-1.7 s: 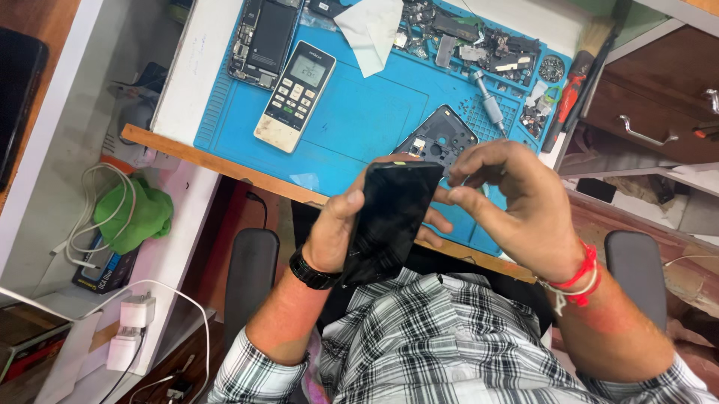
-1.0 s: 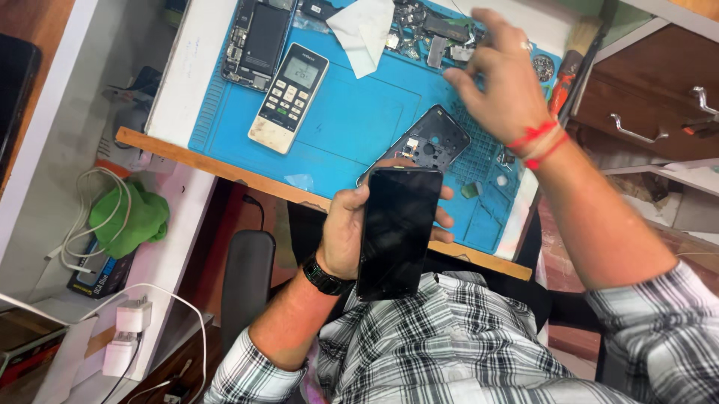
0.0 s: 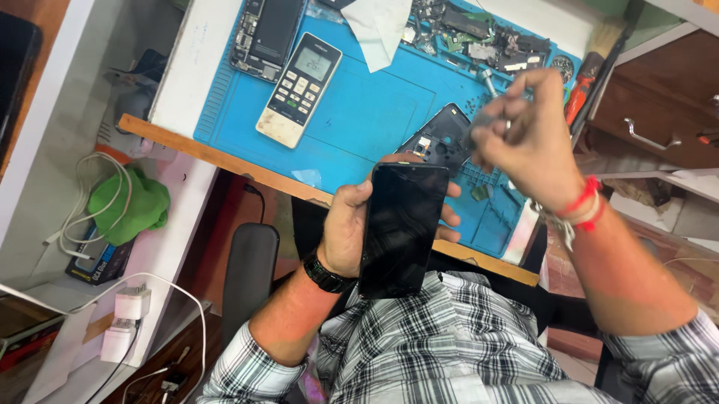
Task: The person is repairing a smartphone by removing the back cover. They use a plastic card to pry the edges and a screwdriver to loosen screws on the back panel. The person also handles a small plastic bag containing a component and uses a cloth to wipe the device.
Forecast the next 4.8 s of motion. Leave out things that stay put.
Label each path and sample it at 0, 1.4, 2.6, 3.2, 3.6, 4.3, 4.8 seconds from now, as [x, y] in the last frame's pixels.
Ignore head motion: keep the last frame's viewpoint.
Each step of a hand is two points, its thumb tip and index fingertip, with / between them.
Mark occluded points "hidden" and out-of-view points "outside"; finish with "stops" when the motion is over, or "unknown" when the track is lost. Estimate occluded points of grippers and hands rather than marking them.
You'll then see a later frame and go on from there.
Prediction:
black smartphone: [402, 229] [412, 233] [412, 238] [412, 240] [412, 241] [421, 246] [421, 253]
small thin gray pry card: [483, 121] [463, 179] [460, 186] [460, 186] hidden hidden hidden
left hand: [366, 178]/[423, 159] [388, 186]/[442, 177] [397, 190]/[437, 190] [396, 190]/[441, 191] [397, 189]/[442, 192] [414, 200]/[452, 199] [417, 202]/[455, 204]
right hand: [479, 130]/[515, 91] [477, 186]/[471, 176] [469, 192]/[463, 186] [470, 195]/[466, 188] [470, 193]/[464, 187] [463, 198]/[454, 187] [460, 201]/[454, 189]

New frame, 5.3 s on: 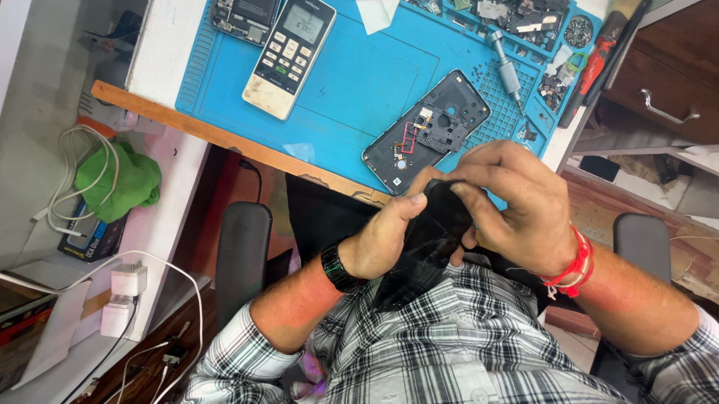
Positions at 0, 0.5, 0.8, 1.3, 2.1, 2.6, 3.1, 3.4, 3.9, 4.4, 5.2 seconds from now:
black smartphone: [425, 242] [426, 245] [429, 246] [445, 238] [435, 260] [437, 261] [437, 266] [437, 267] [438, 265] [448, 261] [442, 260]
left hand: [419, 187]/[461, 197] [424, 192]/[466, 199] [426, 195]/[469, 199] [432, 213]/[443, 200] [429, 229]/[428, 217] [429, 226]/[418, 226] [427, 242]/[425, 231] [420, 250]/[425, 233] [417, 259]/[428, 234] [431, 248]/[429, 236] [411, 255]/[428, 230]
right hand: [457, 186]/[456, 175] [457, 189]/[457, 179] [462, 190]/[458, 179] [470, 198]/[464, 190] [459, 211]/[455, 203] [452, 217]/[449, 205] [452, 229]/[447, 216] [452, 229]/[448, 214] [456, 232]/[451, 216] [463, 230]/[459, 216] [475, 247]/[464, 224]

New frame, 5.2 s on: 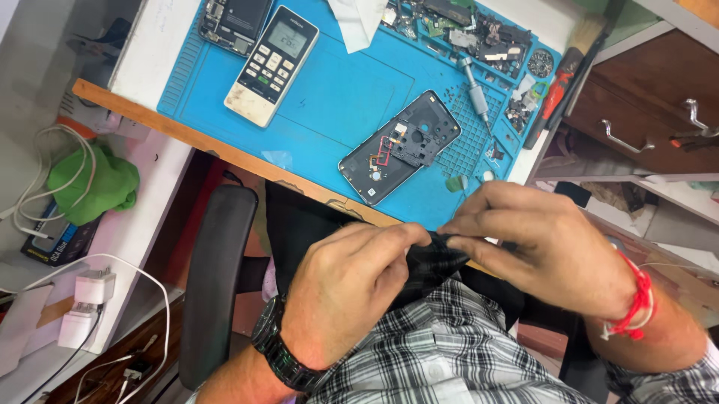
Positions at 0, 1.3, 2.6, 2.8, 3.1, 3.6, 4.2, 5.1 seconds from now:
black smartphone: [430, 265] [432, 277] [436, 284] [435, 284] [436, 282] [432, 281] [431, 277] [437, 275]
left hand: [401, 260]/[418, 235] [403, 276]/[415, 251] [410, 287]/[420, 263] [408, 287]/[417, 265] [405, 288]/[418, 258] [401, 282]/[416, 251] [400, 276]/[413, 247] [408, 277]/[413, 256]
right hand: [461, 253]/[451, 231] [454, 271]/[442, 246] [468, 292]/[448, 261] [468, 295]/[444, 264] [472, 292]/[450, 259] [469, 292]/[444, 256] [464, 278]/[461, 262] [464, 278]/[459, 258]

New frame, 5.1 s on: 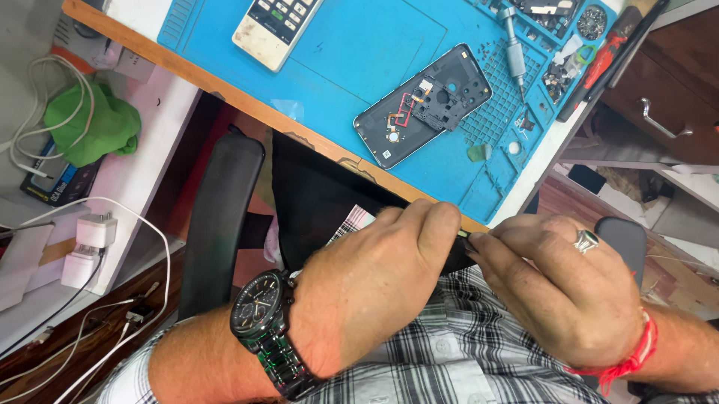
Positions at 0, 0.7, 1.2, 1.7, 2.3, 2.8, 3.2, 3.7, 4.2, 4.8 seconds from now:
black smartphone: [457, 254] [462, 251] [462, 251] [471, 256] [471, 256] [469, 254] [471, 255] [472, 257] [469, 259] [458, 262]
left hand: [425, 253]/[432, 232] [431, 256]/[435, 232] [428, 256]/[436, 229] [438, 262]/[454, 235] [442, 270]/[447, 249] [438, 265]/[448, 240] [441, 269]/[450, 234] [444, 270]/[442, 254] [439, 273]/[443, 254] [420, 279]/[440, 243]
right hand: [485, 260]/[484, 238] [489, 261]/[481, 234] [483, 252]/[478, 227] [497, 269]/[480, 238] [498, 252]/[491, 236] [512, 275]/[481, 244] [506, 280]/[478, 255] [529, 302]/[476, 255] [501, 277]/[474, 256] [484, 286]/[475, 258]

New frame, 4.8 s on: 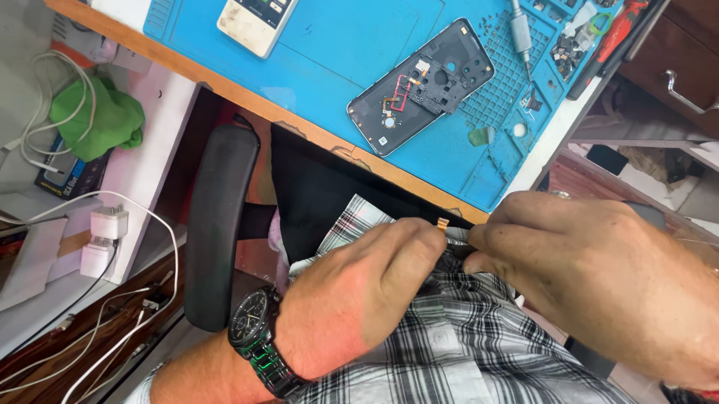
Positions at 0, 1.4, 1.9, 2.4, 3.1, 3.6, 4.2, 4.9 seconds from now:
small thin gray pry card: hidden hidden [459, 236] [468, 252] [454, 245] [461, 237] hidden hidden
left hand: [413, 273]/[433, 236] [415, 254]/[427, 216] [419, 257]/[428, 229] [417, 252]/[428, 221] [418, 255]/[426, 229] [427, 253]/[437, 225] [431, 248]/[445, 219] [424, 252]/[434, 228]
right hand: [481, 279]/[472, 250] [473, 258]/[475, 246] [473, 248]/[469, 230] [476, 267]/[485, 250] [466, 257]/[468, 246] [482, 251]/[476, 231] [497, 247]/[481, 225] [508, 253]/[477, 224]

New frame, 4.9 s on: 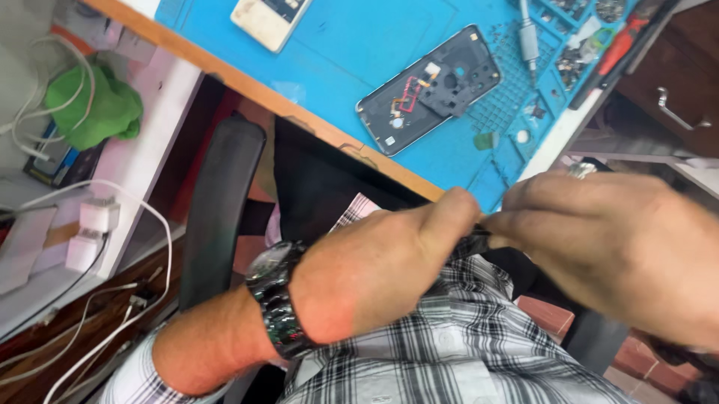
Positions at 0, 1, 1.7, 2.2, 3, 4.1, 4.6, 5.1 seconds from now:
black smartphone: [472, 244] [414, 210] [427, 216] [459, 225] [478, 236] [492, 239] [453, 209] [456, 209]
small thin gray pry card: hidden [412, 155] [445, 162] hidden hidden hidden hidden [481, 151]
clear plastic bag: hidden hidden [601, 174] [651, 192] [598, 328] [574, 329] [543, 217] [540, 197]
left hand: [441, 243]/[451, 220] [368, 161]/[450, 157] [412, 163]/[473, 152] [449, 198]/[508, 189] [455, 238]/[509, 223] [467, 259]/[513, 221] [464, 183]/[475, 158] [468, 149]/[459, 149]
right hand: [522, 249]/[493, 218] [545, 150]/[556, 145] [631, 170]/[654, 151] [671, 192]/[627, 187] [549, 275]/[568, 248] [544, 297]/[550, 251] [480, 211]/[482, 189] [486, 181]/[490, 162]

